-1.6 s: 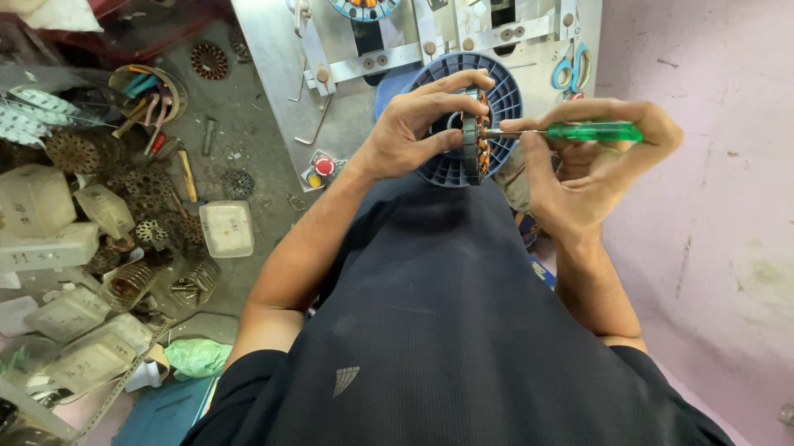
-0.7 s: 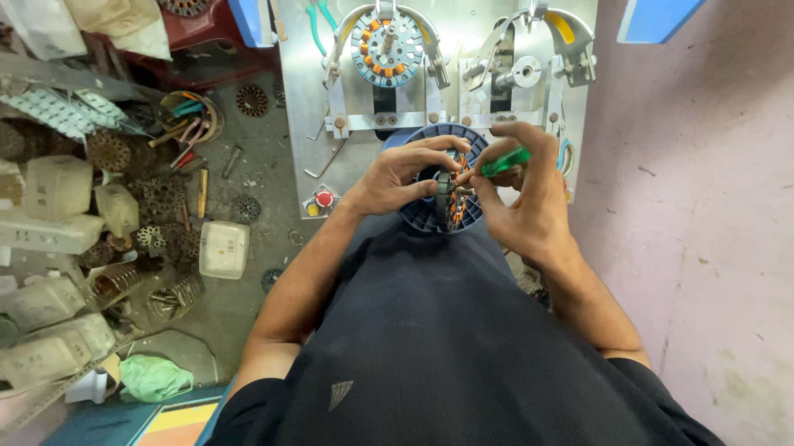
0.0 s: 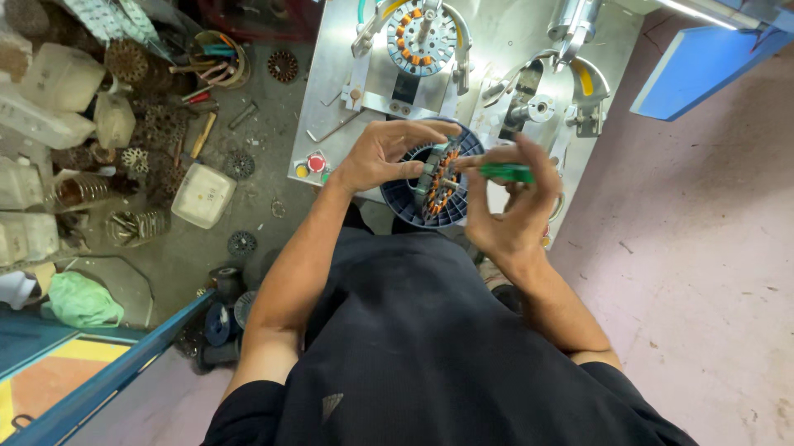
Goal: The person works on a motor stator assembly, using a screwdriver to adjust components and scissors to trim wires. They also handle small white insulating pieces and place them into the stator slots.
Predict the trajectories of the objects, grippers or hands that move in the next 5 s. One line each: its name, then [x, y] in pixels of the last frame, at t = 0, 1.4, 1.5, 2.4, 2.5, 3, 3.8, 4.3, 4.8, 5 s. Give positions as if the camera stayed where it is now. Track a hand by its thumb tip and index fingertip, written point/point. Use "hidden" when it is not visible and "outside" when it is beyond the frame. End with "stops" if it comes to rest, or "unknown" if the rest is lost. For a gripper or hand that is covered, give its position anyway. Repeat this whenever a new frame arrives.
green-handled screwdriver: [494, 171] outside outside outside outside outside outside outside [233, 109] [305, 162]
copper-wound stator with long shaft: [438, 181] hidden hidden hidden hidden hidden hidden hidden [404, 180] [404, 180]
round plastic tub of white insulating pieces: hidden hidden hidden hidden hidden outside outside outside [128, 99] [250, 139]
left hand: [422, 168]/[439, 139] [106, 235]/[114, 236] [116, 227]/[121, 227] [90, 166]/[103, 168] [92, 173]/[104, 175] [96, 194]/[105, 191] [106, 176]/[116, 177] [120, 171]/[126, 171] [160, 142]/[154, 130] [267, 169]/[270, 157]
right hand: [468, 170]/[516, 133] outside outside outside outside outside outside outside [188, 165]/[193, 150] [280, 187]/[277, 174]

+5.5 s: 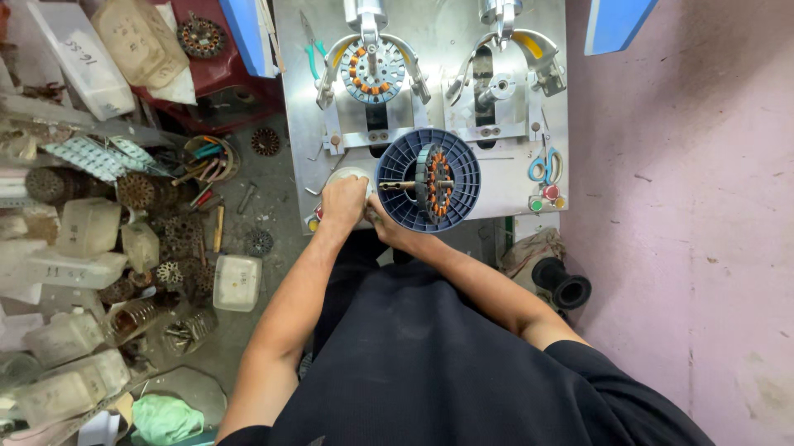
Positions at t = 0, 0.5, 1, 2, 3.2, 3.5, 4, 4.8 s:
green-handled screwdriver: [362, 231] [384, 245] hidden hidden [371, 228] [407, 210] [413, 215] [423, 223]
pale blue stator with partial orange windings: [372, 71] [372, 71] [372, 71] [372, 71] [341, 82] [330, 77] [335, 63] [335, 63]
round plastic tub of white insulating pieces: [350, 190] [353, 196] [353, 196] [331, 186] stops
small white insulating piece: hidden hidden hidden [315, 212] [335, 216] [367, 197] [374, 186] [389, 204]
left hand: [363, 195]/[361, 190] [361, 193]/[362, 192] [363, 193]/[363, 192] [307, 209]/[305, 193] [352, 123]/[320, 67] [341, 102]/[317, 63] [367, 188]/[370, 183] [385, 205]/[380, 194]
right hand: [369, 215]/[367, 207] [369, 220]/[357, 204] [369, 220]/[359, 202] [319, 222]/[320, 215] [344, 217]/[341, 207] [376, 193]/[377, 188] [378, 185]/[372, 180] [398, 204]/[398, 192]

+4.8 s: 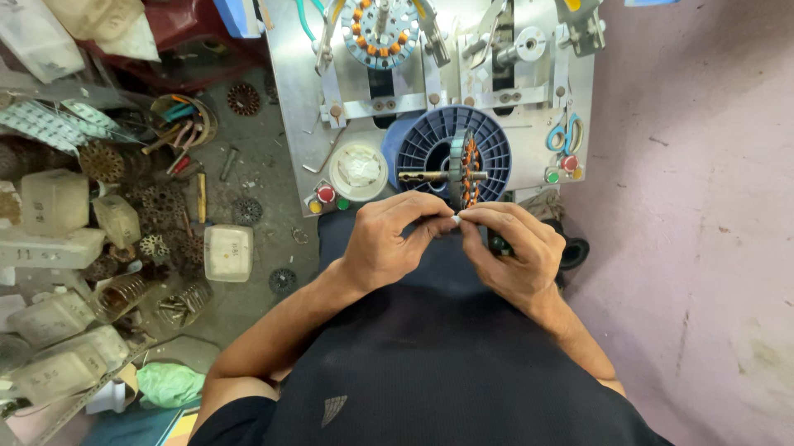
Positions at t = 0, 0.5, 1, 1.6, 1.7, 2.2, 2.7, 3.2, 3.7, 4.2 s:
green-handled screwdriver: [499, 244] [488, 220] [487, 216] [495, 206] [500, 204] [501, 219] [502, 233] [509, 218] [501, 214] [488, 204]
copper-wound stator with long shaft: [464, 172] [464, 172] [464, 172] [464, 172] [464, 172] [464, 172] [464, 172] [464, 172] [484, 188] [484, 193]
small white insulating piece: [457, 219] [445, 202] [441, 197] [457, 194] [460, 196] [451, 203] [457, 202] [470, 196] [469, 179] [462, 183]
left hand: [450, 220]/[446, 209] [439, 203]/[433, 190] [438, 201]/[431, 188] [446, 193]/[452, 182] [448, 200]/[454, 187] [448, 209]/[445, 196] [450, 204]/[447, 193] [457, 209]/[453, 187] [444, 185]/[467, 151] [452, 182]/[464, 157]
right hand: [465, 218]/[469, 208] [444, 207]/[454, 193] [445, 201]/[453, 191] [458, 197]/[470, 183] [460, 185]/[468, 182] [455, 200]/[461, 198] [464, 205]/[469, 197] [475, 205]/[482, 191] [472, 184]/[476, 177] [471, 186]/[467, 179]

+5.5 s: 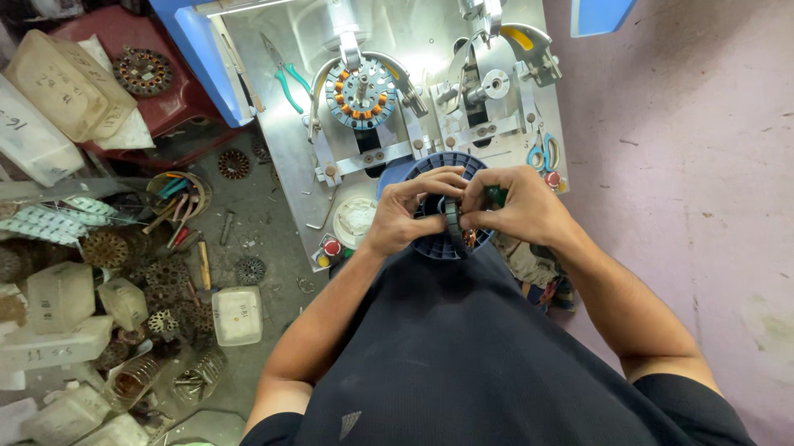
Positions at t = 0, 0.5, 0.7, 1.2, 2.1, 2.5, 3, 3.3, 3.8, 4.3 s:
green-handled screwdriver: [494, 197] [535, 190] [552, 192] [529, 239] [523, 208] [521, 185] [592, 184] [583, 147] hidden hidden
copper-wound stator with long shaft: [457, 223] [463, 209] stops
left hand: [443, 227]/[457, 198] [459, 240]/[458, 169] [483, 256]/[469, 169] [456, 220]/[465, 176] [455, 211]/[467, 182] [457, 215]/[465, 187] [415, 183]/[411, 169] [366, 217]/[366, 211] stops
right hand: [465, 226]/[469, 211] [511, 192]/[520, 152] [564, 180]/[583, 162] [506, 231]/[565, 231] [502, 208]/[545, 195] [502, 188]/[537, 156] [550, 176]/[599, 158] [571, 136]/[563, 126] [544, 157]/[566, 144] [550, 153]/[565, 148]

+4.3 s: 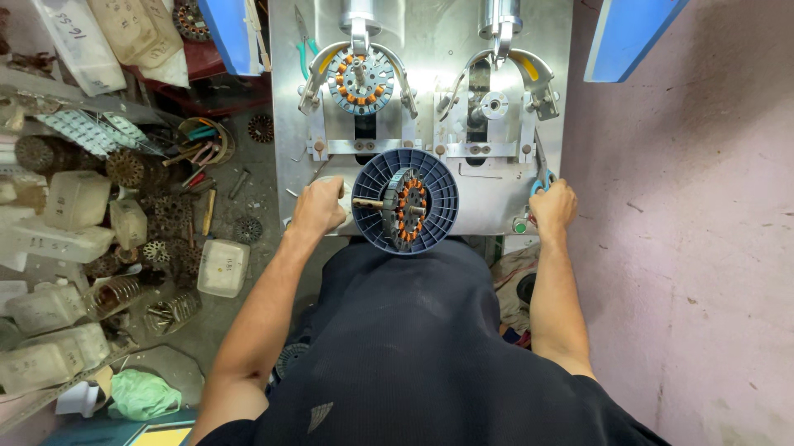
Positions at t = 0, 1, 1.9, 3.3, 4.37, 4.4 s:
green-handled screwdriver: hidden [438, 261] [456, 267] [428, 245] [441, 246] [441, 246]
small white insulating piece: hidden [383, 115] hidden [398, 210] [408, 218] [408, 218]
blue-handled scissors: [542, 167] [420, 224] [446, 221] [441, 192] stops
left hand: [335, 199]/[339, 192] [378, 120]/[380, 102] [378, 131]/[378, 114] [388, 211]/[392, 203] [400, 222]/[403, 214] [399, 220]/[403, 213]
right hand: [535, 180]/[552, 178] [396, 269]/[407, 236] [413, 257]/[429, 236] [402, 217]/[402, 207] [415, 221]/[417, 210] [415, 220]/[422, 207]

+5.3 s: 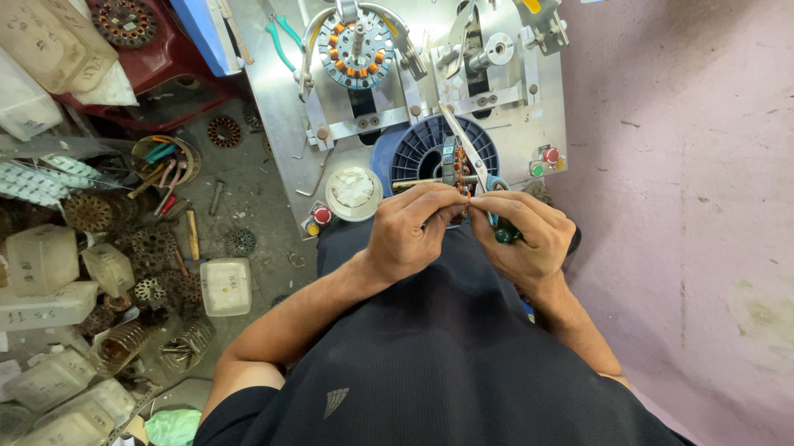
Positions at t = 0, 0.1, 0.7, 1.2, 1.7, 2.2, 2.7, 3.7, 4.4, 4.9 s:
green-handled screwdriver: [505, 232] [507, 230] [516, 211] [500, 212] [489, 213] [498, 196] [494, 172] [484, 169] [483, 173] [478, 172]
copper-wound stator with long shaft: [454, 172] [454, 172] [454, 172] [448, 175] [443, 171] [444, 175] [443, 185] [437, 184] [446, 186] [446, 186]
small white insulating piece: [468, 201] [469, 199] [477, 191] [469, 184] [464, 182] [465, 186] hidden hidden hidden hidden
left hand: [460, 204]/[461, 195] [460, 204]/[462, 196] [440, 201]/[449, 162] [453, 191]/[461, 154] [452, 187]/[460, 156] [452, 189]/[461, 164] [444, 197]/[456, 163] [435, 195]/[448, 164] [429, 196]/[450, 163] [430, 190]/[448, 160]
right hand: [473, 204]/[477, 194] [472, 204]/[477, 195] [480, 198]/[488, 185] [473, 190]/[478, 181] [471, 186]/[471, 180] [469, 190]/[469, 180] [463, 193]/[462, 180] [460, 191]/[461, 183] stops

